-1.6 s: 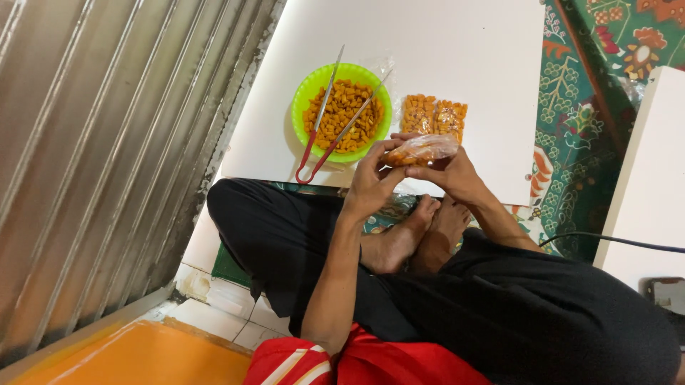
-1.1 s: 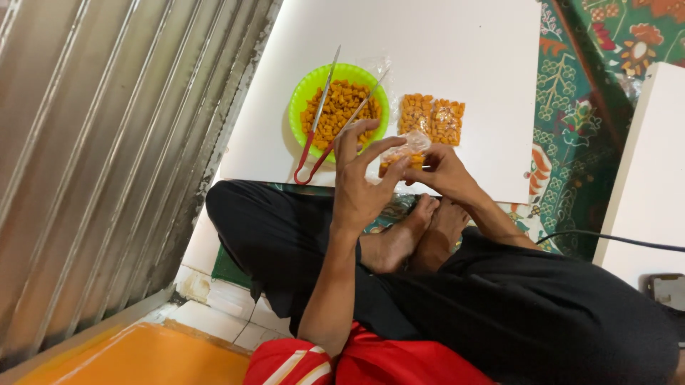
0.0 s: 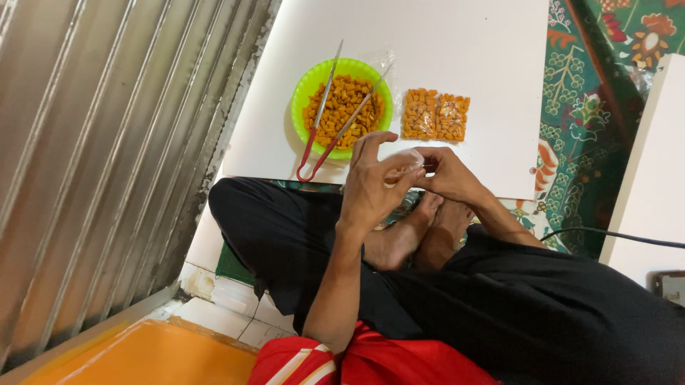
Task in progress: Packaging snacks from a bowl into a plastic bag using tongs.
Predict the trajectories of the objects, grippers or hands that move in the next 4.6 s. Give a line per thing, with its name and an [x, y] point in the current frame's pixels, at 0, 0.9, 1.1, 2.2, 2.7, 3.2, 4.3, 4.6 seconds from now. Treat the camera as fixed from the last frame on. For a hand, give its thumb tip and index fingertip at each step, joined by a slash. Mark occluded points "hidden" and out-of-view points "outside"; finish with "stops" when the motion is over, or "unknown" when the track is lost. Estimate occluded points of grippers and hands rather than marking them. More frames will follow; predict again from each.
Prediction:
left hand: [421, 173]/[414, 160] [416, 170]/[398, 157] [420, 164]/[412, 162] [423, 168]/[403, 160] [402, 164]/[394, 161] [402, 170]/[391, 154] [416, 185]/[401, 164] [408, 164]/[399, 159]

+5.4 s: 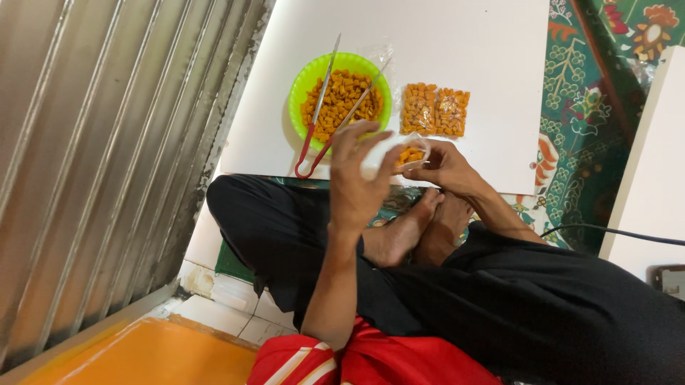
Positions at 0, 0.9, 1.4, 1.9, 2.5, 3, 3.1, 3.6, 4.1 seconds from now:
clear plastic bag of orange snacks: [411, 156] [421, 145] [429, 141] [425, 146] [419, 150] [418, 152] [416, 153] stops
metal tongs with red handle: [329, 115] [331, 93] [312, 147] [278, 149] [290, 135] [286, 132] [285, 131] [272, 127] [291, 125]
left hand: [402, 148]/[394, 134] [340, 106]/[325, 87] [298, 103]/[327, 125] [326, 129]/[304, 119] [321, 123]/[320, 126] [318, 120]/[318, 123] [319, 120]/[318, 122] [313, 120]/[307, 114] [326, 124]/[319, 116]
right hand: [403, 179]/[399, 156] [409, 175]/[411, 141] [411, 167]/[417, 146] [414, 166]/[416, 144] [409, 177]/[412, 145] [405, 177]/[408, 147] [405, 175]/[408, 147] [403, 172]/[404, 149] [403, 175]/[402, 149]

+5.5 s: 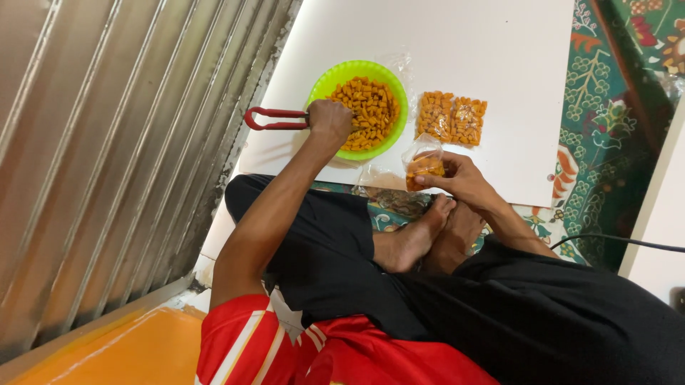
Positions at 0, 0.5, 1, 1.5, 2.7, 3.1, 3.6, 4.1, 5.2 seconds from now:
metal tongs with red handle: [303, 120] [302, 115] [280, 119] [278, 120] [309, 143] [309, 145] [320, 154] [306, 127] [314, 133]
left hand: [341, 122]/[336, 125] [340, 120]/[337, 122] [320, 124]/[316, 115] [319, 120]/[314, 110] [376, 153]/[379, 144] [375, 153]/[378, 142] [389, 165]/[391, 149] [355, 123]/[350, 114] [352, 127]/[349, 131]
right hand: [416, 182]/[415, 158] [415, 179]/[413, 158] [415, 180]/[413, 155] [413, 178]/[411, 155] [414, 180]/[414, 153] [415, 183]/[414, 155] [411, 187]/[413, 153] [419, 177]/[425, 148] [415, 180]/[420, 151]

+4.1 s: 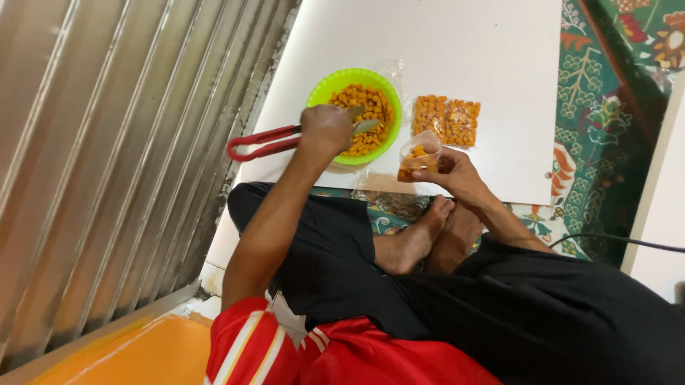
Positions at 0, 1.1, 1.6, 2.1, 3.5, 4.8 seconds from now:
metal tongs with red handle: [303, 135] [313, 141] [308, 143] [308, 144] [317, 125] [289, 122]
left hand: [350, 129]/[346, 121] [349, 133]/[347, 138] [345, 137]/[343, 139] [343, 139]/[341, 136] [353, 135]/[346, 135] [351, 136]/[348, 131]

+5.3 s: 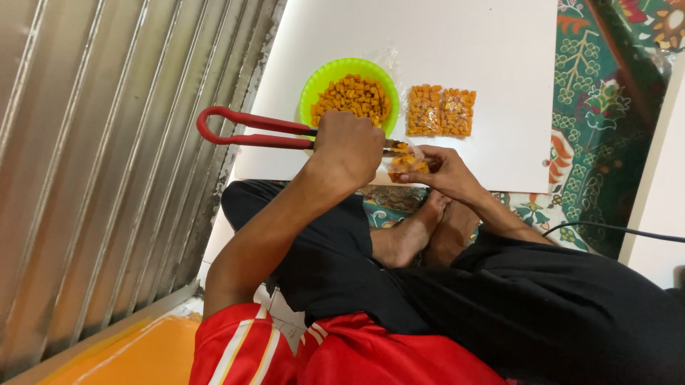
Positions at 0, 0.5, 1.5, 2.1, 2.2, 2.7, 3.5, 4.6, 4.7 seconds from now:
clear plastic bag of orange snacks: [408, 163] [414, 150] [432, 119] [428, 141] [423, 152] [415, 158] [423, 166] [417, 156] [419, 156]
metal tongs with red handle: [306, 137] [317, 128] [341, 127] stops
left hand: [369, 162]/[366, 152] [365, 119]/[357, 86] [400, 137]/[399, 117] [414, 147]/[413, 131] [416, 145]/[415, 137] [393, 141]/[397, 145] [417, 153]/[407, 155] [400, 141]/[390, 149] [412, 153]/[403, 160]
right hand: [398, 181]/[398, 155] [409, 171]/[411, 140] [427, 129]/[431, 100] [444, 120]/[435, 120] [425, 130]/[414, 122] [419, 144]/[413, 131] [427, 135]/[424, 128] [421, 150]/[423, 143] [422, 149]/[422, 143]

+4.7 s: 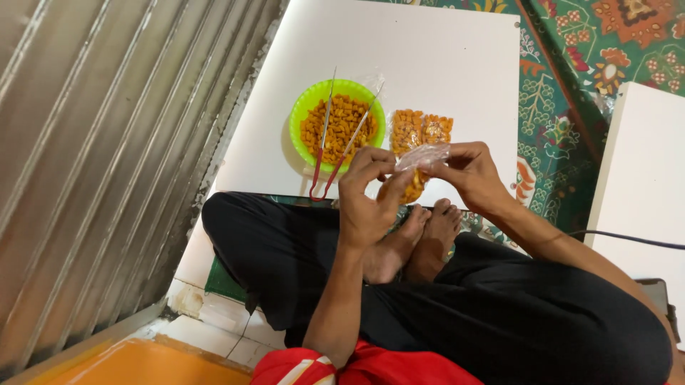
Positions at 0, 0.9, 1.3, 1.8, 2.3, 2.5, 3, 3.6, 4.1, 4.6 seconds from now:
left hand: [412, 169]/[402, 176] [399, 160]/[399, 161] [424, 171]/[409, 168] [411, 162]/[405, 169] [415, 171]/[404, 172] [420, 176]/[417, 168] [420, 176]/[416, 169] [429, 177]/[422, 165] [403, 154]/[400, 175] [404, 162]/[399, 158]
right hand: [416, 167]/[417, 161] [414, 161]/[414, 158] [414, 154]/[416, 155] [414, 152]/[411, 151] [411, 156]/[408, 155] [406, 151]/[403, 148] [406, 152]/[400, 149] [411, 148]/[402, 155] [399, 179]/[399, 152] [411, 151]/[408, 155]

